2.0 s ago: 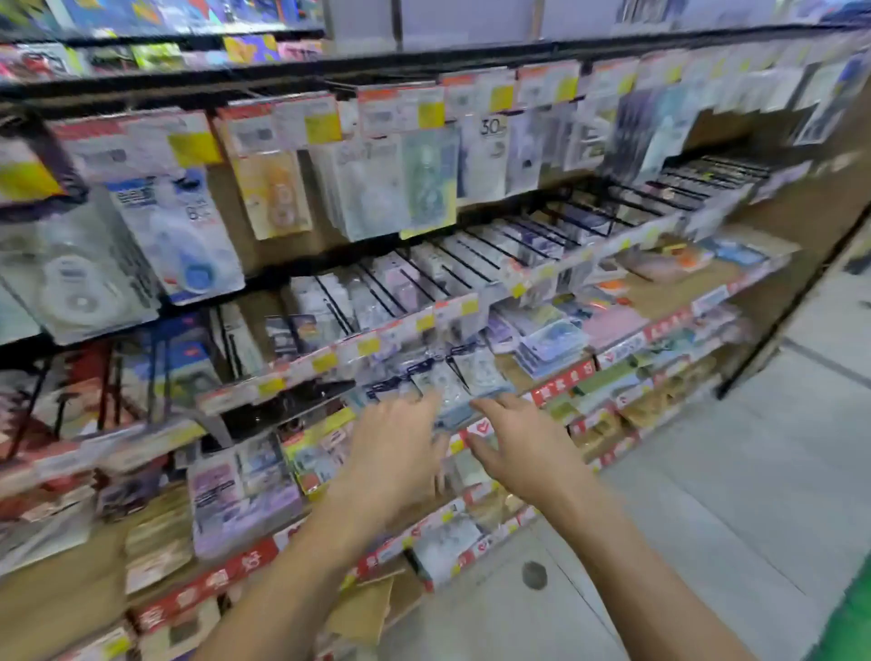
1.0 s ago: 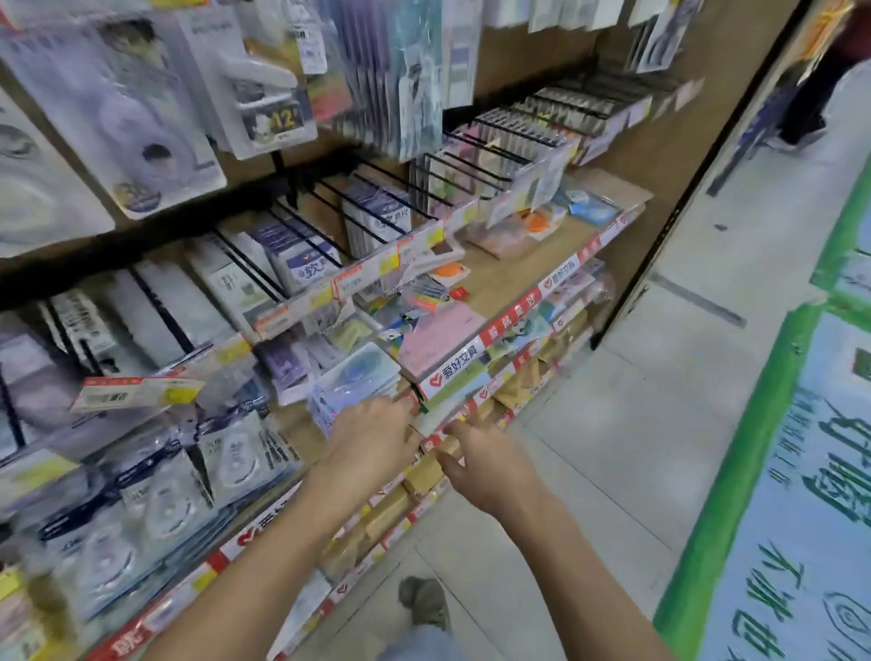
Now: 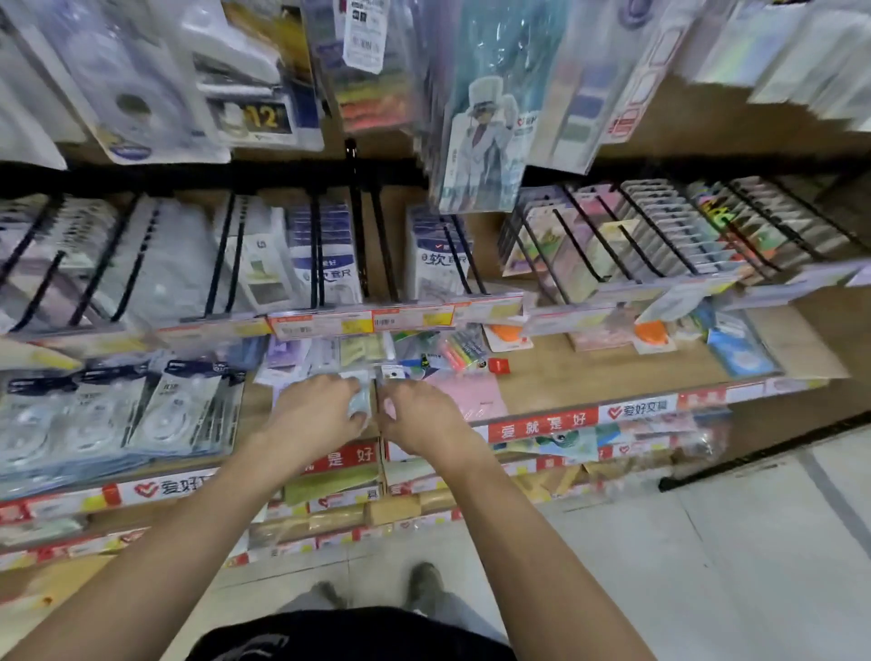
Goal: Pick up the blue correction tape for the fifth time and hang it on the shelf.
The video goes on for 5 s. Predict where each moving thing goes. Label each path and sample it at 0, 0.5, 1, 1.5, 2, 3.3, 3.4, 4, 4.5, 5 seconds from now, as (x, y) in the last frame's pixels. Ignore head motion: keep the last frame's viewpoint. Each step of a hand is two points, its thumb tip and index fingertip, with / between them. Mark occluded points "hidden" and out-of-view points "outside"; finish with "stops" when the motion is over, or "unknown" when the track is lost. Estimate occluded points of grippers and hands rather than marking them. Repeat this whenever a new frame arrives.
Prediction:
blue correction tape pack: (354, 395) (354, 395) (354, 395) (323, 402) (356, 409) (453, 406) (444, 403) (315, 461) outside hidden
blue correction tape pack: hidden hidden hidden hidden (308, 409) (331, 409) (328, 412) (227, 511) outside hidden
left hand: (363, 408)/(355, 388) (388, 411)/(375, 385) (342, 438)/(323, 418) (312, 474)/(293, 460) (325, 465)/(311, 450) (344, 401)/(295, 412) (343, 405)/(298, 413) (244, 518)/(213, 512) outside unknown
right hand: (383, 412)/(391, 405) (410, 416)/(400, 391) (370, 396)/(366, 380) (357, 396)/(338, 373) (370, 418)/(357, 387) (466, 423)/(469, 391) (456, 419)/(459, 387) (322, 494)/(324, 458) outside unknown

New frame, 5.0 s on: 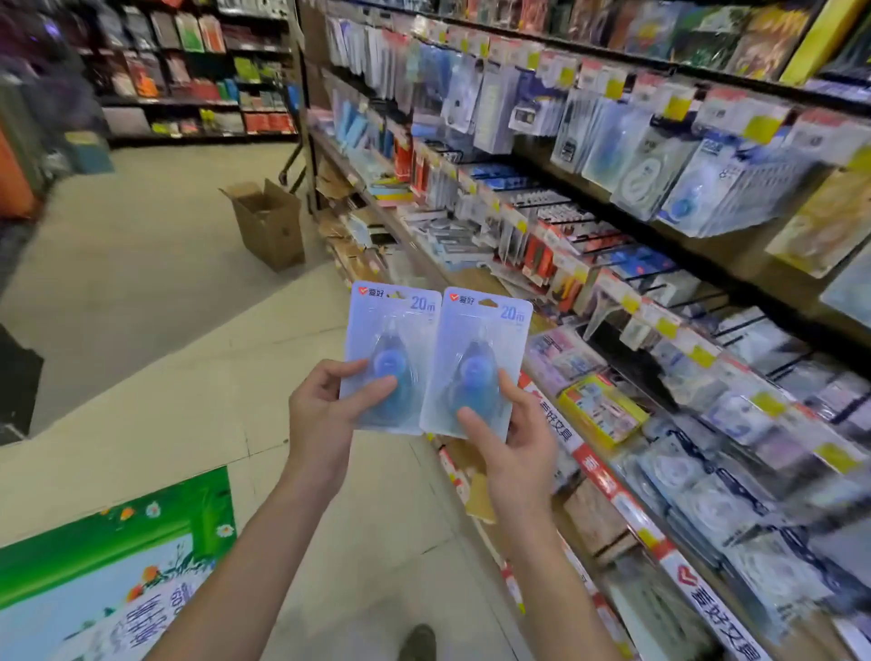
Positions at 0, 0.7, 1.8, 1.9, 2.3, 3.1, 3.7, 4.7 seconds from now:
blue correction tape pack: (475, 365) (462, 174) (566, 134) (570, 135) (586, 127) (572, 121) (574, 130) (600, 137)
blue correction tape pack: (389, 358) (409, 145) (512, 142) (514, 139) (525, 142) (517, 138) (514, 140) (505, 145)
left hand: (400, 390)/(370, 369) (411, 168)/(394, 162) (511, 159)/(511, 152) (512, 156)/(514, 150) (521, 159)/(524, 153) (514, 154)/(517, 146) (509, 152)/(516, 148) (497, 160)/(505, 153)
right hand: (460, 409)/(492, 377) (450, 204)/(474, 185) (554, 158)/(568, 155) (557, 160)/(569, 156) (574, 151)/(591, 149) (562, 138)/(589, 130) (564, 148)/(588, 137) (583, 154)/(612, 147)

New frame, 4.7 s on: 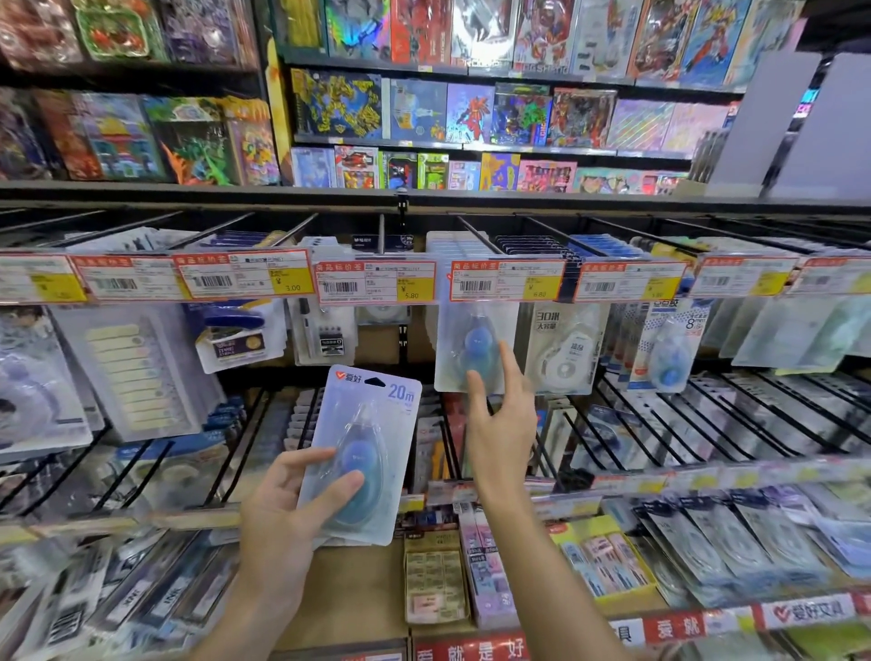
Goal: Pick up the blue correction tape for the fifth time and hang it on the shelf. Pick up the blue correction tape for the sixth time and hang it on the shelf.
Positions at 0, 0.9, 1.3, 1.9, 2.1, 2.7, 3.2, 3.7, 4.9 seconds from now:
blue correction tape pack: (359, 455) (486, 359) (494, 354) (495, 356) (486, 362) (481, 342) (480, 343) (480, 343) hidden
left hand: (359, 487)/(341, 454) (485, 373)/(471, 350) (496, 378)/(481, 354) (496, 372)/(476, 345) (486, 374)/(468, 353) (480, 362)/(467, 354) (472, 402)/(448, 365) (588, 580)/(583, 519) outside
right hand: (473, 370)/(499, 339) (513, 465)/(523, 472) (513, 462)/(520, 472) (514, 462)/(522, 470) (514, 464)/(521, 471) (513, 465)/(524, 473) (520, 464)/(536, 467) (649, 558)/(649, 518) outside

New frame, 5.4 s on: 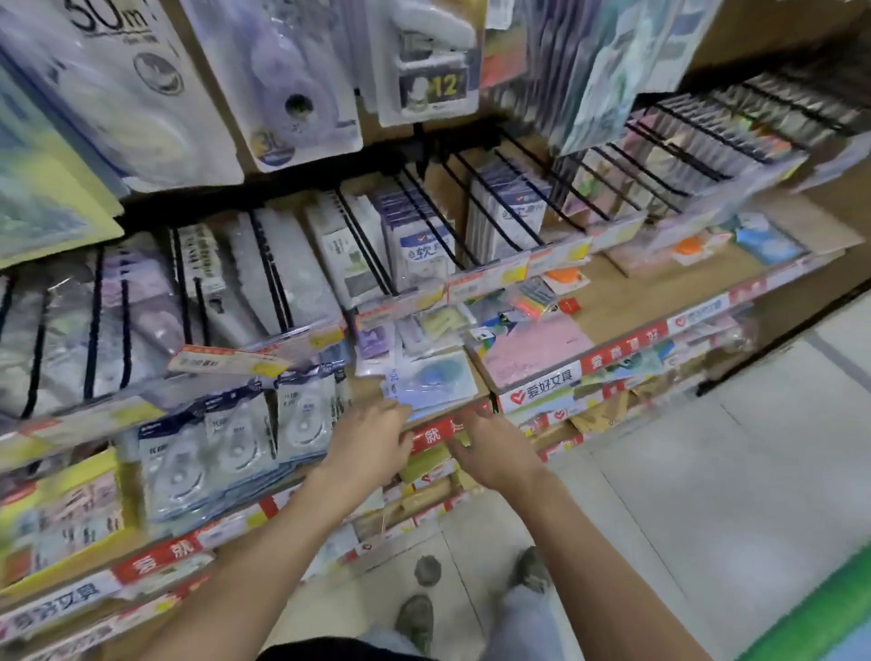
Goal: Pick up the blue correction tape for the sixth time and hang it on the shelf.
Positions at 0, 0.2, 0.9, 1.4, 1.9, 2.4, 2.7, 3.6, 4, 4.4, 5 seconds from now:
blue correction tape pack: (433, 382) (433, 382) (431, 389) (497, 358) (551, 339) (528, 350) (495, 385) outside outside outside hidden
blue and pink correction tape pack: hidden hidden (408, 401) (424, 391) (423, 385) (438, 393) (429, 419) outside outside hidden hidden
left hand: (408, 428)/(410, 411) (406, 420)/(402, 404) (440, 448)/(423, 442) (444, 384)/(416, 410) (450, 364)/(405, 398) (478, 381)/(423, 394) (473, 425)/(412, 417) outside unknown
right hand: (450, 438)/(459, 428) (458, 412)/(457, 396) (445, 387)/(425, 363) (506, 365)/(498, 340) (559, 347)/(554, 322) (539, 350)/(527, 335) (505, 392)/(496, 369) outside outside outside unknown

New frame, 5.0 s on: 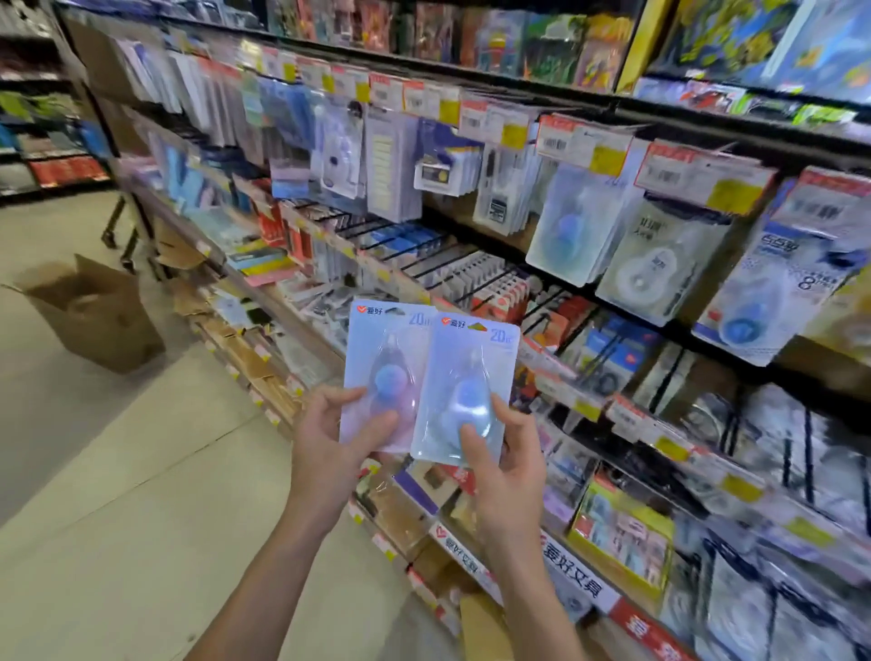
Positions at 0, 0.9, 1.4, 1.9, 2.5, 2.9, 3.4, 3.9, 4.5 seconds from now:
blue correction tape pack: (465, 390) (564, 244) (570, 221) (556, 232) (566, 225) (569, 224) (571, 224) (571, 224) hidden
blue and pink correction tape pack: (388, 376) (460, 237) (456, 238) (453, 244) (449, 249) (446, 251) (462, 248) (512, 230) (548, 229)
left hand: (392, 417)/(364, 398) (452, 270)/(438, 254) (449, 271)/(436, 252) (449, 273)/(436, 256) (442, 279)/(432, 263) (433, 282)/(431, 267) (449, 283)/(444, 264) (503, 261)/(494, 239) (538, 263)/(528, 234)
right hand: (465, 422)/(482, 405) (545, 273)/(563, 272) (554, 241)/(574, 233) (540, 251)/(566, 239) (554, 242)/(569, 236) (553, 242)/(577, 235) (552, 272)/(580, 268) (556, 343)/(584, 362) (559, 363)/(570, 382)

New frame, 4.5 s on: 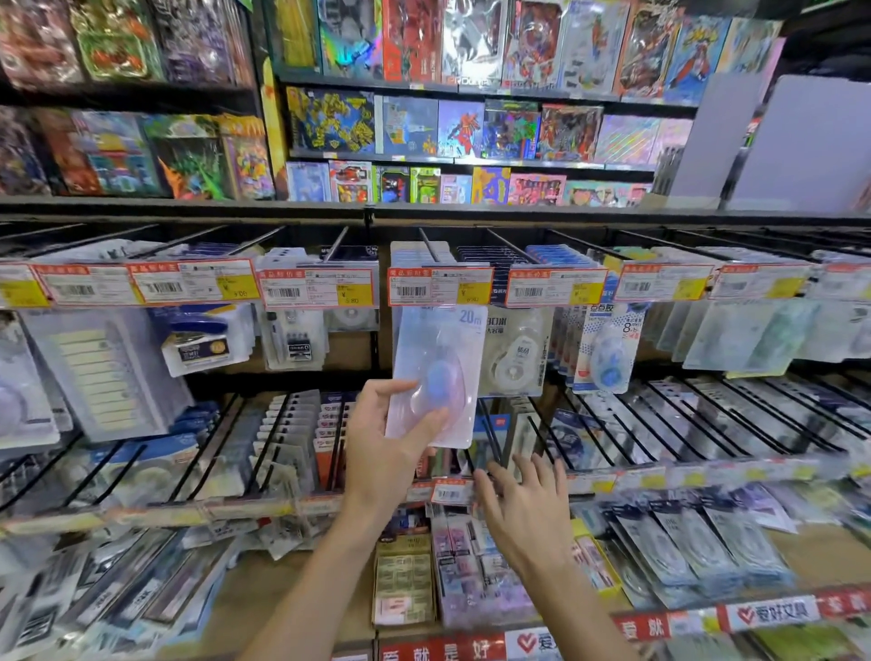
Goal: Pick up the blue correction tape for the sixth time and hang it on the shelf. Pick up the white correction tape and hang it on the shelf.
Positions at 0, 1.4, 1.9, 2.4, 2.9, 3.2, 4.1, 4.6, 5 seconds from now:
blue and pink correction tape pack: (437, 373) (433, 358) (433, 355) (433, 355) hidden hidden hidden hidden hidden
white correction tape pack: (738, 533) (738, 533) (738, 533) (738, 533) (738, 533) (738, 533) (738, 533) (750, 538) (855, 561)
left hand: (445, 412)/(420, 389) (441, 390)/(416, 368) (439, 401)/(400, 377) (523, 571)/(508, 529) (769, 651)/(737, 608) outside/(823, 624) (776, 560)/(760, 546) (761, 558)/(737, 540) (779, 554)/(749, 538)
right hand: (482, 479)/(491, 485) (484, 475)/(491, 477) (488, 486)/(498, 465) (581, 548)/(578, 515) outside/(811, 658) outside (778, 540)/(774, 530) (766, 542)/(765, 521) outside/(868, 547)

